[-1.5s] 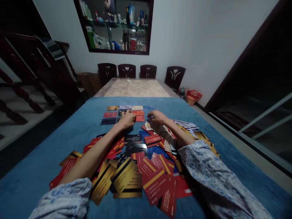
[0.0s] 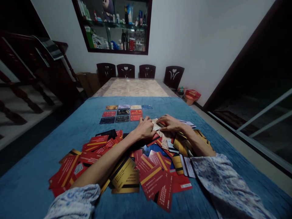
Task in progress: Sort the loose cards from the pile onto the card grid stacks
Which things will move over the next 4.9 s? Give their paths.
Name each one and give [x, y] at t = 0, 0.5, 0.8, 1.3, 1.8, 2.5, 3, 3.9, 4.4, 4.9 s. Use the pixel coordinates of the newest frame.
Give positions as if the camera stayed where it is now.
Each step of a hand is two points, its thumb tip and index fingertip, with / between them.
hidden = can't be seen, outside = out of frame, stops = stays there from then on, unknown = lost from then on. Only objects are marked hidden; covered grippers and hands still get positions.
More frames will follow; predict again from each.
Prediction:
black card with cream back: [156, 127] [156, 127] [157, 125] [155, 123] [155, 121] [154, 119] [153, 119] [140, 118] [131, 115] [124, 112]
left hand: [156, 132]/[152, 132] [153, 130]/[151, 133] [153, 126]/[152, 130] [149, 123]/[151, 125] [147, 124]/[154, 117] [145, 122]/[151, 114] [145, 124]/[149, 115] [134, 123]/[138, 117] [124, 119]/[129, 113] [118, 117]/[122, 111]
right hand: [160, 130]/[156, 125] [161, 129]/[158, 126] [161, 125]/[159, 125] [162, 122]/[157, 121] [160, 121]/[157, 118] [160, 124]/[154, 115] [157, 123]/[154, 115] [147, 123]/[144, 115] [137, 119]/[135, 112] [131, 116]/[129, 111]

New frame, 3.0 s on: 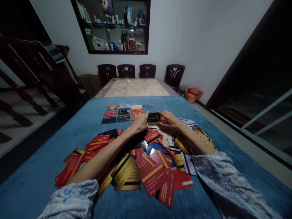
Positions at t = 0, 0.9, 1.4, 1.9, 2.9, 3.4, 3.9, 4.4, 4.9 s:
black card with cream back: [154, 117] [140, 116] [131, 114] [124, 111] [122, 110] [122, 110] [123, 111] stops
left hand: [145, 123]/[150, 114] [135, 122]/[139, 116] [125, 119]/[130, 112] [119, 116]/[123, 111] [119, 116]/[122, 112] [119, 116]/[123, 112] [119, 116]/[123, 112] [123, 114]/[126, 112] [136, 117]/[140, 114]
right hand: [158, 122]/[155, 114] [148, 122]/[145, 114] [138, 118]/[136, 112] [132, 115]/[130, 111] [130, 115]/[130, 112] [130, 115]/[130, 112] [130, 114]/[130, 112] [141, 113]/[138, 110] [156, 117]/[153, 114]

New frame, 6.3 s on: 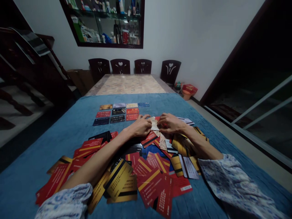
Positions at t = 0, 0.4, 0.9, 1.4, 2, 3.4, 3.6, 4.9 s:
left hand: [150, 129]/[149, 132] [151, 129]/[150, 132] [151, 129]/[148, 132] [150, 125]/[154, 125] [147, 123]/[154, 119] [148, 126]/[151, 119] [148, 127]/[152, 120] [147, 126]/[148, 121]
right hand: [159, 130]/[158, 129] [159, 130]/[159, 130] [158, 130]/[159, 130] [162, 125]/[158, 126] [161, 123]/[156, 119] [158, 126]/[154, 119] stops

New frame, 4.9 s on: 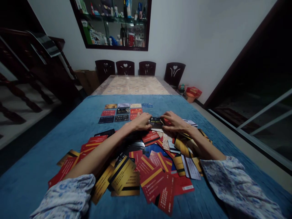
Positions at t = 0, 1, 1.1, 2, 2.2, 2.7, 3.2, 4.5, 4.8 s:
black card with cream back: [156, 122] [139, 118] [134, 115] [122, 110] stops
left hand: [150, 126]/[151, 121] [133, 122]/[136, 116] [129, 120]/[132, 114] [117, 114]/[121, 110] [117, 114]/[120, 110] unknown
right hand: [162, 127]/[158, 119] [147, 123]/[143, 116] [143, 121]/[139, 115] [130, 114]/[128, 109] [129, 114]/[128, 110] [129, 113]/[128, 111] [129, 114]/[128, 111] [153, 124]/[152, 124] [156, 129]/[155, 130]

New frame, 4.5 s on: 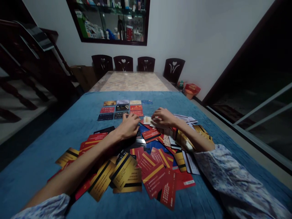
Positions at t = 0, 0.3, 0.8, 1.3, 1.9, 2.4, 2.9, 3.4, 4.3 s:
red card with black stripe: [151, 135] [151, 135] [151, 133] [148, 131] [148, 131] [146, 125] [145, 123] stops
left hand: [138, 126]/[141, 124] [147, 135]/[148, 132] [149, 141]/[148, 136] [145, 137]/[143, 135] [142, 133]/[142, 135] [139, 125]/[140, 131] [138, 125]/[142, 121] [137, 127]/[141, 121] [138, 130]/[140, 124]
right hand: [154, 121]/[152, 120] [157, 126]/[155, 127] [155, 131]/[153, 131] [155, 135]/[153, 132] [155, 130]/[152, 131] [153, 122]/[150, 124] [152, 122]/[148, 119] [153, 123]/[146, 118] [151, 129]/[146, 120]

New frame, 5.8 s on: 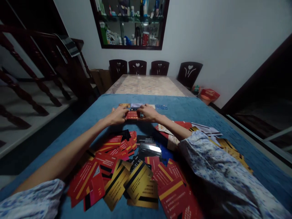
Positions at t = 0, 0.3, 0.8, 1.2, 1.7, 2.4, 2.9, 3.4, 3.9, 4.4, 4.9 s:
red card with black stripe: [132, 115] [126, 112] [120, 111] [120, 111] [121, 111] [125, 111] stops
cream card with printed text: [166, 127] [166, 127] [166, 127] [166, 127] [166, 127] [166, 127] [166, 127] [166, 127] [172, 128] stops
left hand: [125, 120]/[129, 116] [119, 117]/[123, 114] [116, 115]/[119, 113] [115, 115]/[118, 115] [116, 115]/[119, 113] [117, 112]/[118, 112] [122, 111]/[123, 112] [138, 116]/[140, 118] [165, 130]/[168, 128] [166, 134]/[166, 133] [168, 133]/[165, 135]
right hand: [138, 120]/[139, 116] [132, 117]/[132, 113] [127, 115]/[126, 113] [126, 115]/[126, 113] [126, 114]/[126, 113] [131, 112]/[130, 111] [154, 115]/[151, 113] [172, 123]/[168, 120] [175, 132]/[173, 126] [174, 135]/[171, 129] [177, 137]/[174, 131]

